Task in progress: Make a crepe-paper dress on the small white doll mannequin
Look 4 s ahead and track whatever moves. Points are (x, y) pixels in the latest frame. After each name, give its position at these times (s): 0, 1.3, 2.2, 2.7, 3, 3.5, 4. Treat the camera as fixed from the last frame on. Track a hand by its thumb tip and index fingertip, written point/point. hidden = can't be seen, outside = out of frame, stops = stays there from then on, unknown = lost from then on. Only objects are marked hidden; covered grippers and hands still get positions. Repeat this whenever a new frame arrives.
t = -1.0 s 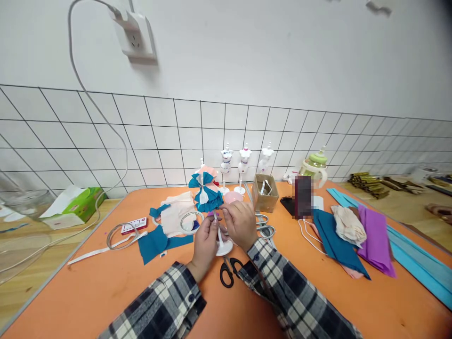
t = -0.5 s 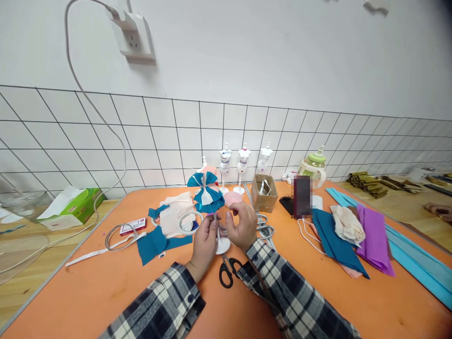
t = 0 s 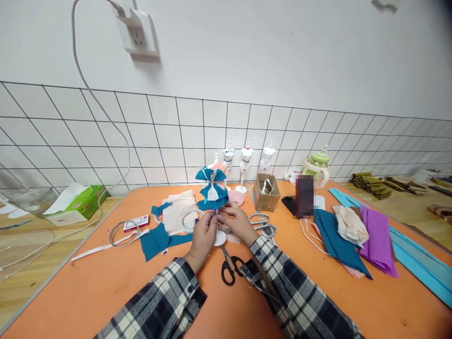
small white mannequin with teal and pink paper dress: (214, 196) (235, 189) (195, 215) (195, 214) (196, 214) (239, 187) (235, 189)
left hand: (218, 215)/(221, 217) (218, 220)/(220, 216) (199, 203)/(201, 194) (195, 191)/(196, 195) (194, 191)/(195, 193) (182, 248)/(185, 242) (181, 248)/(185, 242)
right hand: (217, 214)/(214, 212) (236, 201)/(234, 203) (197, 232)/(196, 234) (200, 234)/(198, 237) (200, 233)/(198, 234) (240, 200)/(236, 202) (238, 201)/(236, 202)

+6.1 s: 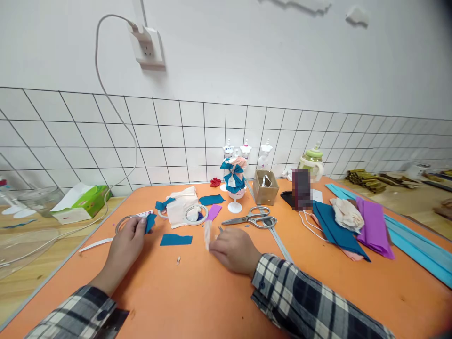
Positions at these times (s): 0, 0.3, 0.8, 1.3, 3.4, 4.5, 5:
square teal crepe-paper piece: (150, 222) (177, 235) (198, 262) (212, 279) (208, 259) (209, 259) (209, 268)
left hand: (148, 220)/(150, 226) (181, 235)/(180, 226) (199, 271)/(202, 249) (201, 276)/(209, 264) (202, 276)/(204, 279) (210, 275)/(209, 270) (144, 226)/(146, 223)
right hand: (214, 248)/(214, 247) (217, 264)/(211, 243) (216, 257)/(210, 242) (227, 244)/(215, 242) (227, 239)/(229, 241) (274, 171)/(273, 170) (216, 260)/(216, 259)

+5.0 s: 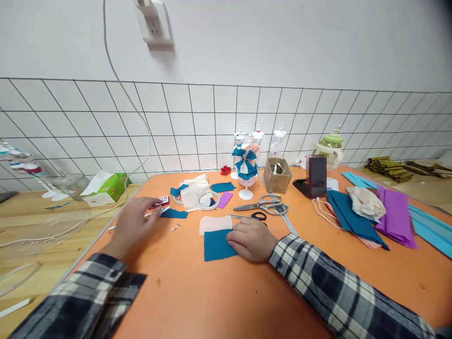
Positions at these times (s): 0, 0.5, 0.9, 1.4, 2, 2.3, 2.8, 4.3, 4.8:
large silver shears: (260, 205) (260, 205) (260, 205) (260, 205) (260, 205) (260, 205) (260, 205) (375, 247) (383, 250)
thin tape roll with loose white backing strip: (149, 212) (152, 207) (182, 205) (215, 218) (216, 224) (214, 224) (217, 226) (210, 221) (205, 220)
left hand: (162, 209)/(163, 207) (156, 210)/(153, 211) (185, 225)/(190, 217) (220, 240)/(223, 219) (223, 243)/(225, 221) (217, 239)/(222, 222) (218, 247)/(228, 225) (211, 240)/(223, 219) (214, 237)/(220, 218)
right hand: (231, 242)/(230, 241) (232, 243)/(231, 242) (236, 233)/(232, 216) (240, 229)/(239, 221) (221, 248)/(224, 239) (226, 242)/(231, 233) (229, 243)/(225, 239) (410, 264)/(394, 248) (293, 251)/(277, 233)

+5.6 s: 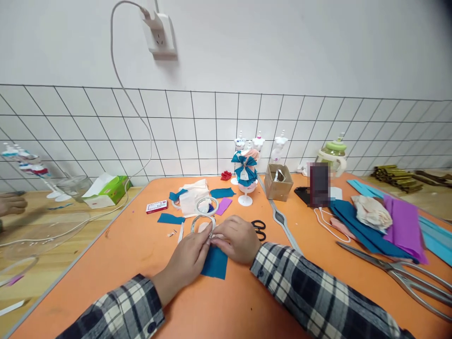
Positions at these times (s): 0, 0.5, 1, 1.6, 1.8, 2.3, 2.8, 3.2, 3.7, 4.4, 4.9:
thin tape roll with loose white backing strip: (203, 226) (201, 226) (198, 221) (199, 221) (198, 221) (204, 221) (200, 223) (201, 224) (205, 238) (205, 232) (155, 201)
left hand: (208, 241)/(216, 224) (209, 241)/(215, 225) (208, 238)/(213, 223) (205, 238)/(213, 223) (204, 238)/(211, 223) (203, 239)/(215, 226) (200, 242)/(216, 223) (203, 243)/(216, 220) (212, 241)/(213, 236) (206, 241)/(212, 246) (164, 207)/(167, 199)
right hand: (213, 239)/(212, 234) (215, 233)/(216, 233) (222, 235)/(222, 236) (224, 221)/(223, 237) (224, 228)/(217, 217) (223, 229)/(219, 230) (223, 225)/(218, 224) (222, 235)/(213, 231) (218, 237)/(219, 237) (211, 250)/(211, 258) (256, 216)/(249, 207)

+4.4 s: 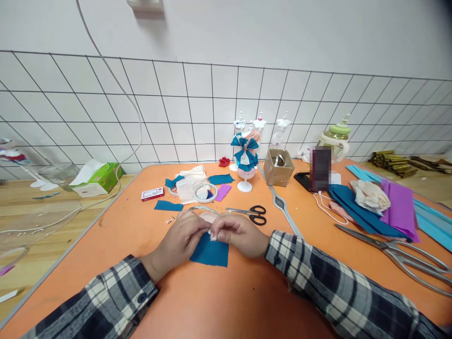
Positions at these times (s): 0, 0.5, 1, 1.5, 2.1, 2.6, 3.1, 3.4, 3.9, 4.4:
square teal crepe-paper piece: (210, 250) (210, 250) (210, 250) (210, 250) (210, 250) (210, 250) (209, 245) (212, 227) (215, 225) (216, 227)
thin tape roll with loose white backing strip: (204, 218) (148, 188) (152, 187) (157, 189) (155, 191) (154, 197) stops
left hand: (205, 228)/(211, 232) (158, 194)/(162, 186) (159, 193)/(162, 187) (163, 195)/(166, 190) (163, 195)/(166, 189) (159, 202)/(164, 192) (202, 257)/(211, 236) (207, 236)/(212, 222) (213, 242)/(214, 246) (211, 239)/(216, 243)
right hand: (211, 237)/(211, 245) (256, 202)/(248, 193) (258, 211)/(254, 213) (258, 209)/(256, 211) (258, 207)/(257, 207) (281, 204)/(279, 200) unknown

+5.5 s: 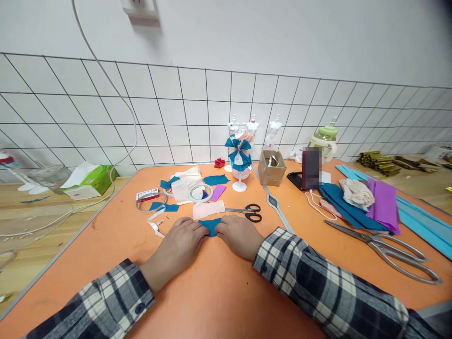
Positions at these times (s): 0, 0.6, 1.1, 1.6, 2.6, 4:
square teal crepe-paper piece: (210, 227) (210, 230) (210, 232) (212, 234) (212, 242) (215, 234)
small pale pink crepe-paper piece: (209, 210) (209, 210) (209, 210) (209, 210) (210, 222) (215, 225)

